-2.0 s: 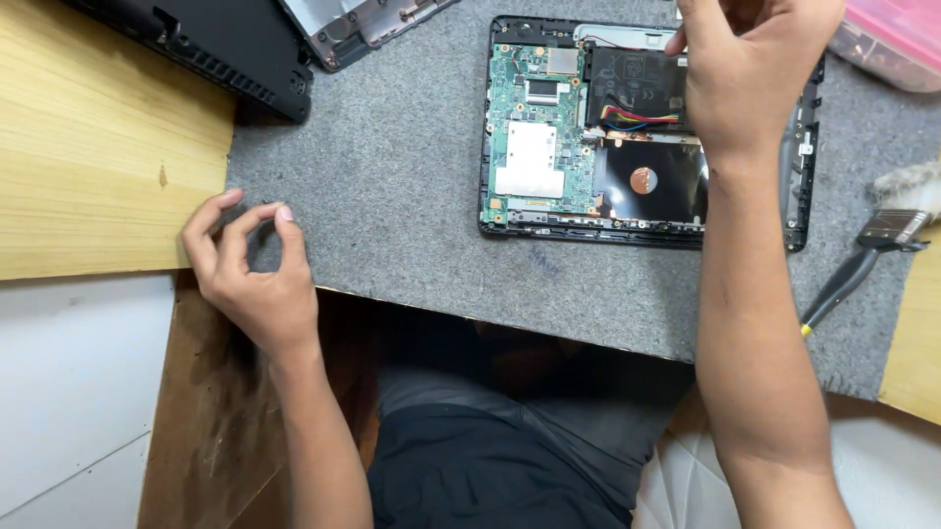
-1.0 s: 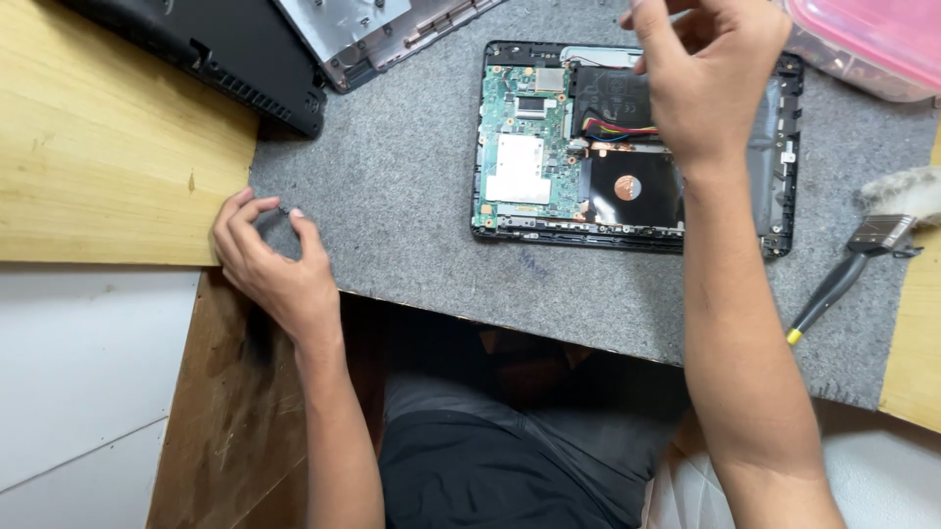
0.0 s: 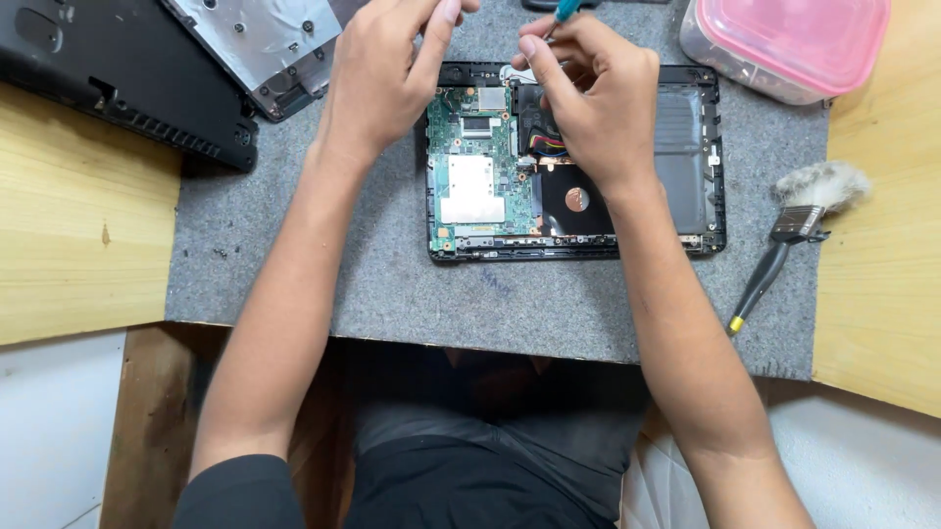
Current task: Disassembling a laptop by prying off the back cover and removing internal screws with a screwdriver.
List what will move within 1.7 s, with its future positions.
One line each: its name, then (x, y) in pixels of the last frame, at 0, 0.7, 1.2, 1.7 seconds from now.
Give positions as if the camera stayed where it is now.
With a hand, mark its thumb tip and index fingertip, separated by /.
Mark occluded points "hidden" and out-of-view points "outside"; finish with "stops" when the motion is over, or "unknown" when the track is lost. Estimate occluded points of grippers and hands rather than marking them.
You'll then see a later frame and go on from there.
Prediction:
teal screwdriver with red cap: (566, 9) (605, 17) outside (460, 16)
left hand: (452, 7)/(471, 12) (438, 40)/(458, 22) (440, 33)/(460, 30) (461, 68)/(456, 75)
right hand: (528, 37)/(523, 43) outside/(524, 51) outside outside

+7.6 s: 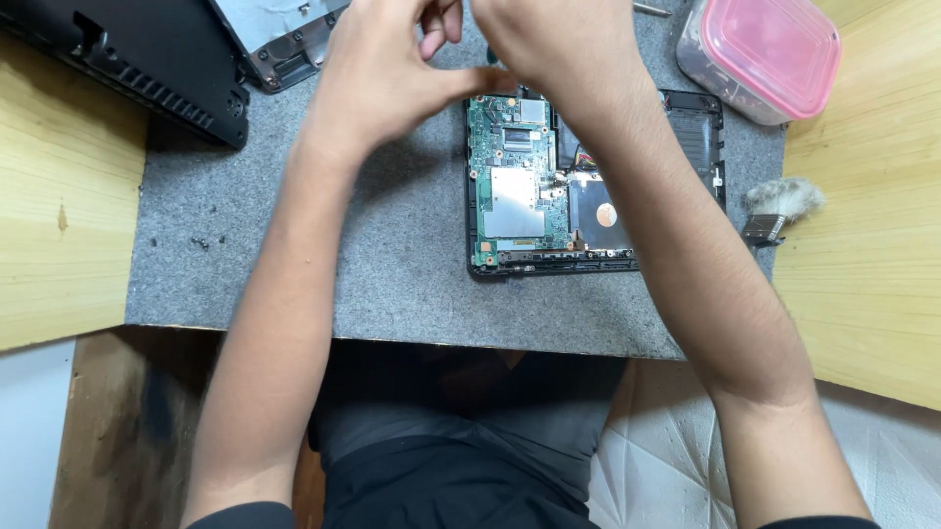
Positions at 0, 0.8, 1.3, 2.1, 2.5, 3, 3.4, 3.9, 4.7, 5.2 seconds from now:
teal screwdriver with red cap: hidden (675, 51) (667, 52) (666, 57) (663, 59) (645, 55) (562, 70) (560, 77) (636, 65) (642, 81)
tiny black screw: hidden hidden hidden (489, 110) (497, 116) (454, 84) (192, 265) (179, 259) hidden hidden
left hand: (505, 80)/(443, 48) (476, 96)/(474, 98) (469, 88)/(457, 97) (476, 110)/(481, 108) (487, 119)/(491, 112) (446, 88)/(442, 92) (170, 262)/(171, 252) (173, 270)/(166, 249) (529, 125)/(506, 105) (515, 112)/(496, 123)

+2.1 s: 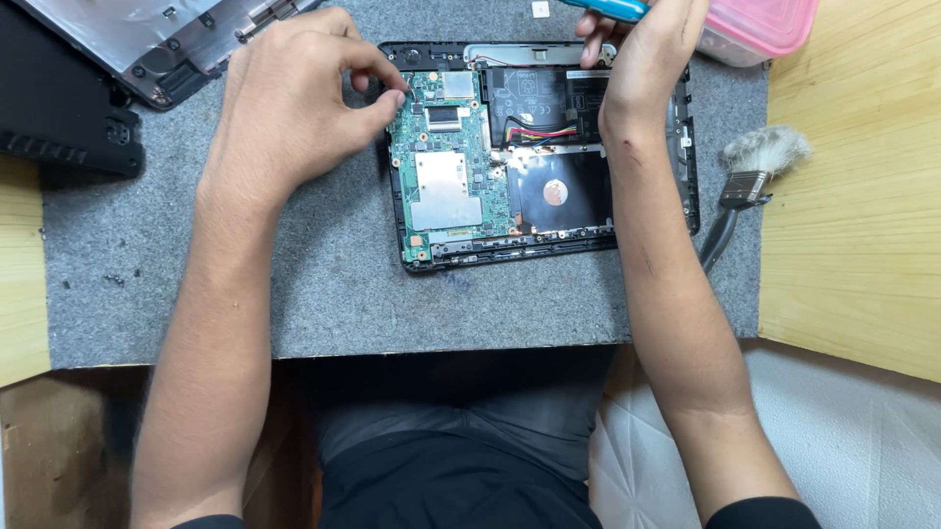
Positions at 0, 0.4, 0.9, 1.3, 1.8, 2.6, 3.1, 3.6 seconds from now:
teal screwdriver with red cap: (606, 6) (603, 9) (579, 8) (478, 38) (476, 46) (562, 22) (570, 38) (544, 38)
tiny black screw: (407, 93) (418, 98) (355, 70) (122, 285) (105, 281) hidden hidden hidden
left hand: (393, 94)/(399, 91) (408, 103)/(411, 94) (349, 76)/(344, 80) (98, 285)/(96, 275) (101, 292)/(89, 273) (457, 103)/(430, 84) (441, 91)/(422, 105) (429, 28)/(419, 45)
right hand: outside outside outside (486, 28)/(484, 8) (495, 14)/outside (535, 2)/(519, 18) (543, 8)/outside (528, 26)/(506, 42)

